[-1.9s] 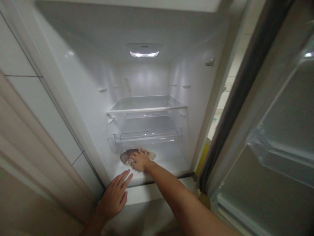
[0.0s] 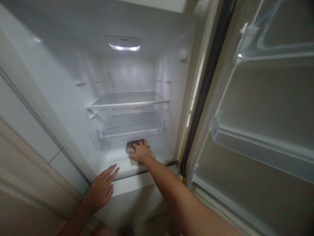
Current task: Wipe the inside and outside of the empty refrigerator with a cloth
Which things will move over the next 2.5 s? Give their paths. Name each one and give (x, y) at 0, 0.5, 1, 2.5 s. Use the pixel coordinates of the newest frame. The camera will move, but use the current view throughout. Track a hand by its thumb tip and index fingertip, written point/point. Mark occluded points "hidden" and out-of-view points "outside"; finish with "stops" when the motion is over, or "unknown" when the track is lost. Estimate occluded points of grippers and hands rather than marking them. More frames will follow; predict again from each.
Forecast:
brown and cream patterned cloth: (138, 149) (128, 150) (119, 152) (122, 153)

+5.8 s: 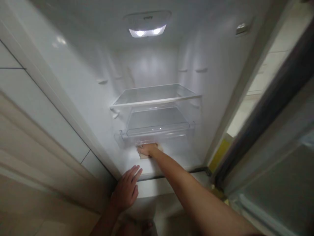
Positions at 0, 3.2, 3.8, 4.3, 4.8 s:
brown and cream patterned cloth: (149, 150) (142, 152) hidden hidden (139, 153)

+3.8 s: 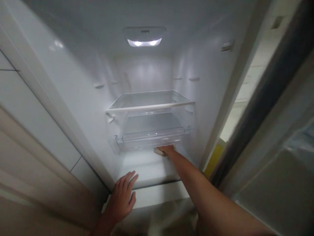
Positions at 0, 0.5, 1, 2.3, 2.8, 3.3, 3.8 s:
brown and cream patterned cloth: hidden hidden (134, 159) (136, 158) (155, 155) (149, 155) (143, 154)

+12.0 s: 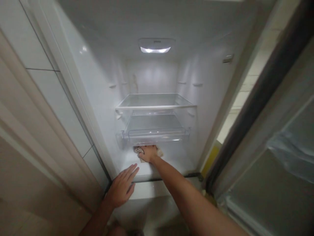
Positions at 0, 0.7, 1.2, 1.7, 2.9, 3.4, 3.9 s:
brown and cream patterned cloth: (146, 152) hidden hidden (138, 153) hidden hidden (139, 154)

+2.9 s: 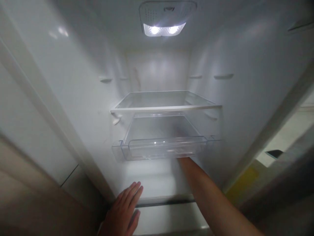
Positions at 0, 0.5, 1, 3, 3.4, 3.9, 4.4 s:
brown and cream patterned cloth: hidden hidden (143, 165) hidden (166, 167) (182, 159) (152, 165)
left hand: (134, 208)/(143, 189) (131, 208)/(142, 188) (131, 206)/(142, 189) stops

